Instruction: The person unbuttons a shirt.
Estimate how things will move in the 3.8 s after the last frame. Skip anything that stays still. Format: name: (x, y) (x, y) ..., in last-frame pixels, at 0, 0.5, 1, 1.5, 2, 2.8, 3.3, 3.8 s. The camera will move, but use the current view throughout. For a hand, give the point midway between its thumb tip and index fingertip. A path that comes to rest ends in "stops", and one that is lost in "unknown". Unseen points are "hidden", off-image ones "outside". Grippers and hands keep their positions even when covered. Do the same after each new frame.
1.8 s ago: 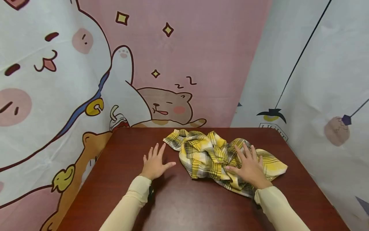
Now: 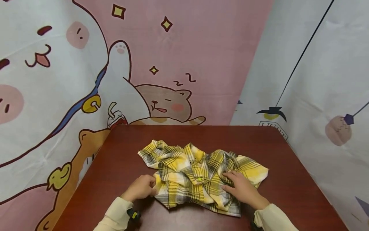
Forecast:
yellow plaid shirt: (199, 180) (197, 180) (199, 183) (199, 183) (200, 183) (199, 167) (200, 171) (199, 171)
left hand: (158, 190) (175, 152) (177, 165) (177, 156) (177, 158) (168, 127) (169, 147) (169, 175)
right hand: (226, 180) (222, 155) (227, 167) (230, 155) (231, 155) (235, 125) (230, 145) (228, 182)

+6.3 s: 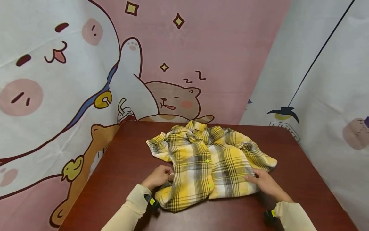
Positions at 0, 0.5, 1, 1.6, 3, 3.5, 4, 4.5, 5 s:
left hand: (176, 177) (162, 171) (180, 178) (173, 157) (165, 183) (157, 180) (159, 188) (157, 154) (144, 139)
right hand: (250, 177) (254, 171) (255, 172) (252, 159) (254, 183) (255, 188) unknown

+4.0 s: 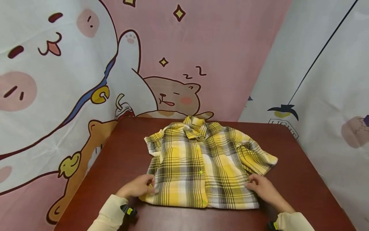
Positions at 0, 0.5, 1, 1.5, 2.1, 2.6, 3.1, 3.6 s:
left hand: (159, 186) (155, 151) (143, 136) (134, 146) (131, 144) (146, 152) (138, 146) (135, 148)

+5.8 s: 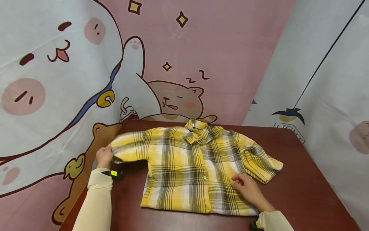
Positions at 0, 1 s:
left hand: (115, 148) (158, 152)

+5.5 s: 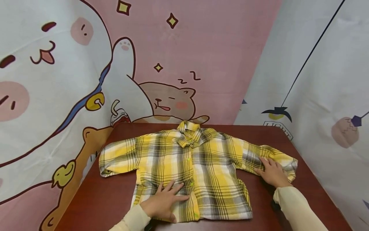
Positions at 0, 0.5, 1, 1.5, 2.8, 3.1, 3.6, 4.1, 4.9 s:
left hand: (188, 210) (186, 185) (184, 188) (176, 174) (196, 127) (196, 143) (198, 148) (198, 146) (199, 149)
right hand: (261, 163) (244, 161) (238, 163) (216, 181) (214, 185) (213, 184) (198, 200) unknown

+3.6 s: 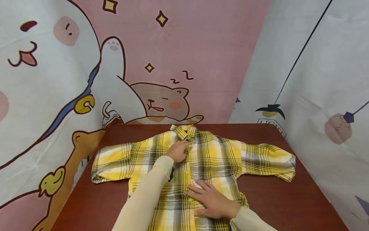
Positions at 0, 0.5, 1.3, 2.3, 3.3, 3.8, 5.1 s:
left hand: (192, 148) (193, 146) (194, 150) (173, 155) (162, 153) (180, 161) (184, 154)

